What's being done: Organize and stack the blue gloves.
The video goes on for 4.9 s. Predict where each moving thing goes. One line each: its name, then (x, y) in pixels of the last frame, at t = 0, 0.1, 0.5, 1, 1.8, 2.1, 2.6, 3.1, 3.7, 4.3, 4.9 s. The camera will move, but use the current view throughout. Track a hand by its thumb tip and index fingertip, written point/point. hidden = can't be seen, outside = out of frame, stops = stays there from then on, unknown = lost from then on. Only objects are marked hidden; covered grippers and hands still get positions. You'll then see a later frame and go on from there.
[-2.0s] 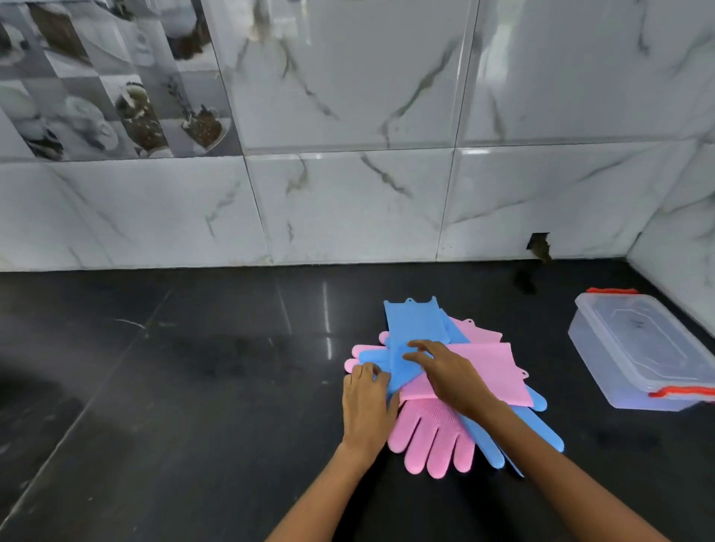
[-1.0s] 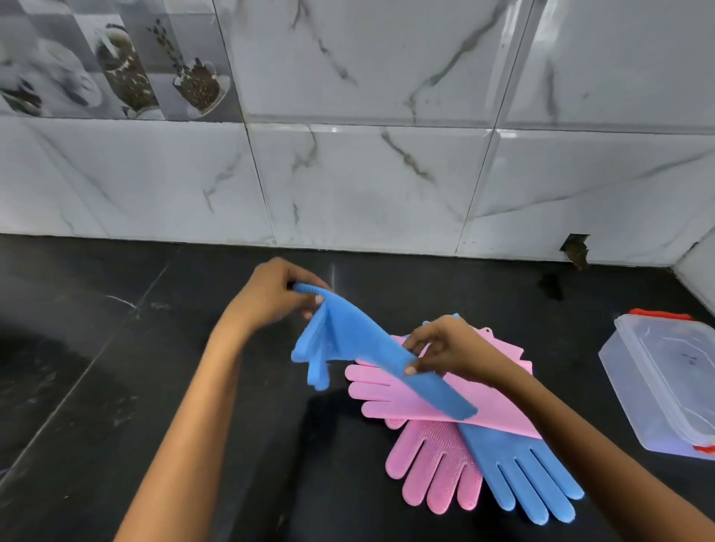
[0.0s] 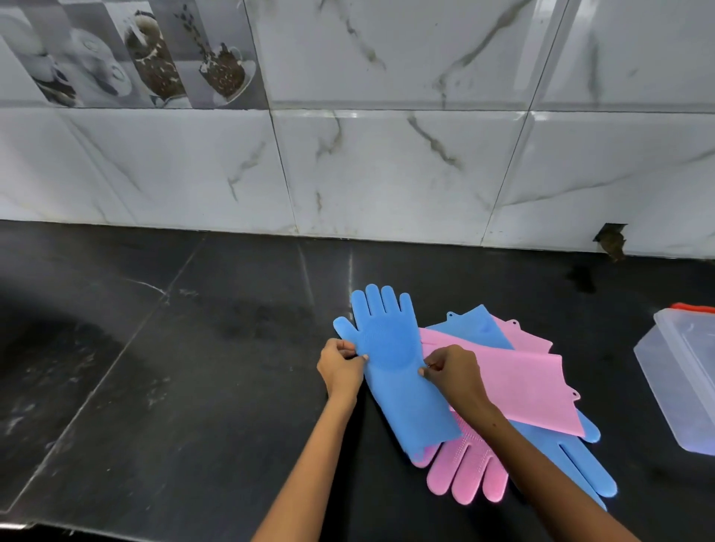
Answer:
blue silicone glove: (398, 371) (382, 372) (336, 376) (339, 372) (311, 384) (307, 384) stops
pink silicone glove: (497, 382) (497, 382) (497, 382) (497, 382) (497, 382) (497, 382) (497, 382) (497, 382) (497, 382) (461, 385) (478, 364)
left hand: (365, 359)/(356, 351) (349, 355)/(348, 346) (359, 361)/(351, 334) (318, 366)/(317, 344) (278, 360)/(288, 348) (332, 367)/(323, 340) (307, 370)/(307, 348) (273, 376)/(267, 377) (273, 378)/(270, 365) (368, 375)/(368, 366) (457, 311)/(463, 296)
right hand: (420, 364)/(424, 363) (403, 364)/(410, 369) (388, 366)/(387, 366) (393, 388)/(389, 384) (402, 376)/(400, 373) (415, 378)/(413, 373) (405, 391)/(403, 388) (371, 391)/(370, 389) (324, 438)/(315, 419) (464, 420)/(466, 389) (471, 383)/(467, 378)

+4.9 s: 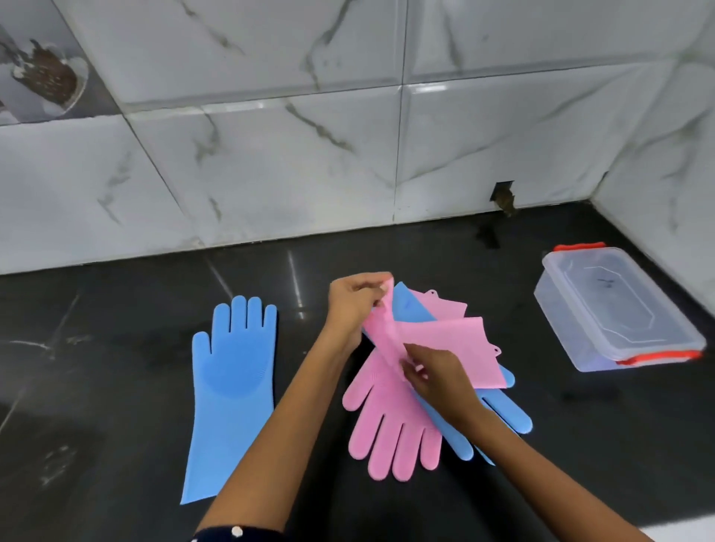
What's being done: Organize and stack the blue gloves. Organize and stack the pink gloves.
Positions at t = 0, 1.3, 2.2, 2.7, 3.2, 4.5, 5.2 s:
blue silicone glove: (232, 400) (232, 400) (232, 400) (188, 395) (197, 397) stops
blue silicone glove: (464, 397) (369, 322) (245, 393) (198, 391) stops
pink silicone glove: (411, 341) (459, 365) (459, 365) (459, 365) (444, 354) (464, 359) (508, 393)
pink silicone glove: (402, 397) (402, 397) (402, 397) (402, 397) (391, 381) (347, 359) (367, 393)
left hand: (380, 294)/(384, 278) (363, 294)/(368, 300) (198, 390)/(211, 379) (159, 382)/(167, 367) (359, 364)/(364, 350) (398, 362)/(382, 329) (352, 399)/(362, 373)
right hand: (404, 362)/(401, 357) (433, 302)/(420, 301) (285, 390)/(270, 369) (297, 382)/(283, 364) (420, 377)/(434, 345) (431, 355)/(446, 324) (413, 366)/(407, 359)

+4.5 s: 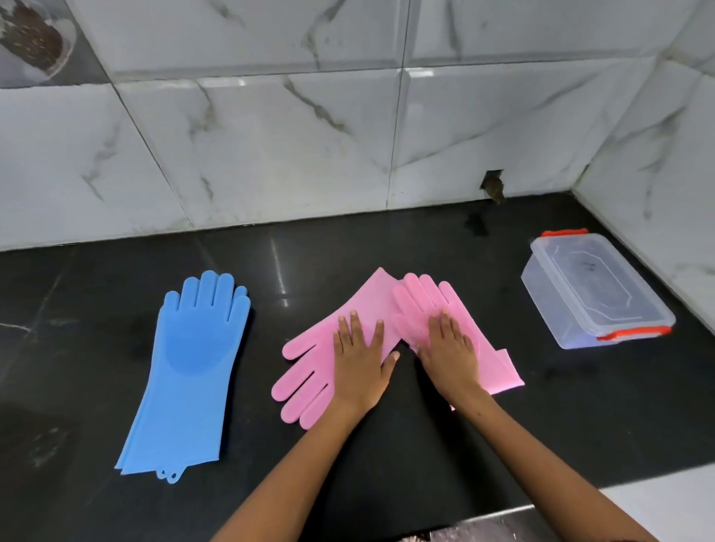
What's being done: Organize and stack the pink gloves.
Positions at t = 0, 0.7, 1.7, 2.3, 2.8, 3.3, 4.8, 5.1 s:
pink silicone glove: (456, 344) (498, 374) (490, 374) (487, 373) (491, 378) (471, 381) (440, 362) (428, 363)
pink silicone glove: (344, 344) (365, 374) (364, 383) (343, 386) stops
left hand: (391, 348)/(375, 317) (348, 383)/(357, 358) (383, 361)/(368, 329) (349, 365)/(360, 336) (414, 345)/(407, 338) (447, 324)/(464, 299) (372, 353)/(362, 320) (372, 357)/(366, 324)
right hand: (423, 340)/(437, 312) (407, 352)/(401, 345) (394, 358)/(402, 367) (432, 369)/(435, 359) (442, 366)/(445, 368) (483, 370)/(478, 363) (444, 355)/(434, 350) (420, 352)/(426, 328)

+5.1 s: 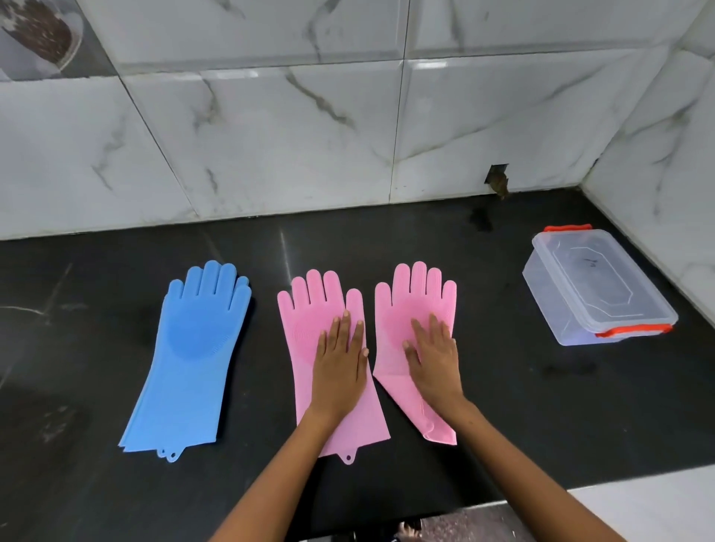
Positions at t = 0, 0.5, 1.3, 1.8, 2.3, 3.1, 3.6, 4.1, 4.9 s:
pink silicone glove: (417, 352) (421, 358) (433, 359) (430, 355) (430, 355) (419, 355) (434, 350) (348, 364) (329, 362)
left hand: (362, 346)/(356, 314) (360, 358)/(356, 324) (355, 341)/(351, 309) (355, 335)/(352, 304) (360, 336)/(353, 304) (457, 320)/(446, 316) (442, 300)/(441, 304) (306, 340)/(304, 342) (285, 326)/(280, 322)
right hand: (409, 341)/(415, 317) (408, 348)/(419, 312) (398, 338)/(406, 306) (397, 332)/(406, 302) (396, 332)/(406, 301) (467, 398)/(472, 392) (466, 388)/(466, 377) (319, 425)/(325, 404) (354, 309)/(354, 303)

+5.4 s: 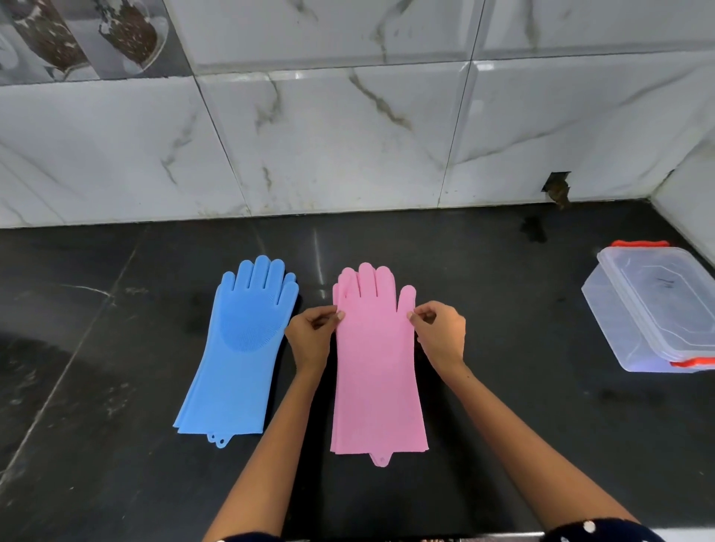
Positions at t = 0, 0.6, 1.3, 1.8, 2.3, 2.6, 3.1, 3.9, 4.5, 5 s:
pink silicone glove: (377, 363) (379, 353) (388, 362) (390, 360) (388, 361) (388, 358) (382, 316) (383, 313) (381, 317) (382, 308)
pink silicone glove: (373, 365) (377, 356) (386, 366) (388, 363) (386, 364) (387, 363) (378, 319) (380, 314) (377, 317) (379, 309)
left hand: (341, 315)/(336, 310) (350, 358)/(341, 349) (343, 368)/(350, 362) (345, 376)/(365, 360) (350, 380)/(358, 362) (348, 365)/(358, 359) (346, 332)/(350, 340) (393, 320)/(389, 289) (382, 317)/(378, 288) (374, 306)/(381, 281)
right hand: (413, 314)/(413, 315) (405, 383)/(417, 387) (427, 402)/(433, 399) (439, 374)/(416, 360) (428, 377)/(414, 368) (429, 363)/(417, 358) (423, 334)/(425, 334) (422, 328)/(420, 329) (391, 316)/(392, 288) (395, 360)/(388, 335)

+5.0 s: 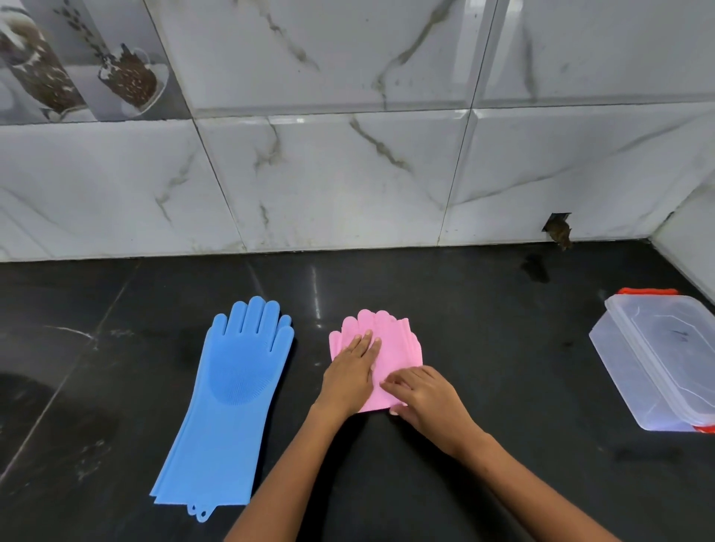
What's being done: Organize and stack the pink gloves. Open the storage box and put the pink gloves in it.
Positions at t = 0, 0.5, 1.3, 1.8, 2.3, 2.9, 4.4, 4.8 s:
pink silicone glove: (380, 360) (439, 388) (431, 390) (433, 391) (435, 389) (427, 386) (505, 391) (505, 391)
pink silicone glove: (377, 362) (436, 391) (427, 393) (430, 394) (432, 393) (425, 390) (505, 395) (505, 395)
clear plastic storage box with red latches: (660, 361) (660, 361) (660, 361) (660, 361) (660, 361) (660, 361) (589, 380) (571, 387)
left hand: (371, 359)/(378, 331) (417, 396)/(416, 385) (424, 381)/(419, 351) (424, 377)/(418, 345) (411, 352)/(411, 344) (404, 346)/(414, 330) (606, 380)/(616, 340) (612, 391)/(606, 347)
right hand: (394, 422)/(386, 393) (482, 374)/(462, 380) (435, 377)/(439, 344) (444, 378)/(448, 345) (453, 365)/(457, 338) (441, 365)/(450, 338) (666, 437)/(625, 407) (667, 373)/(653, 357)

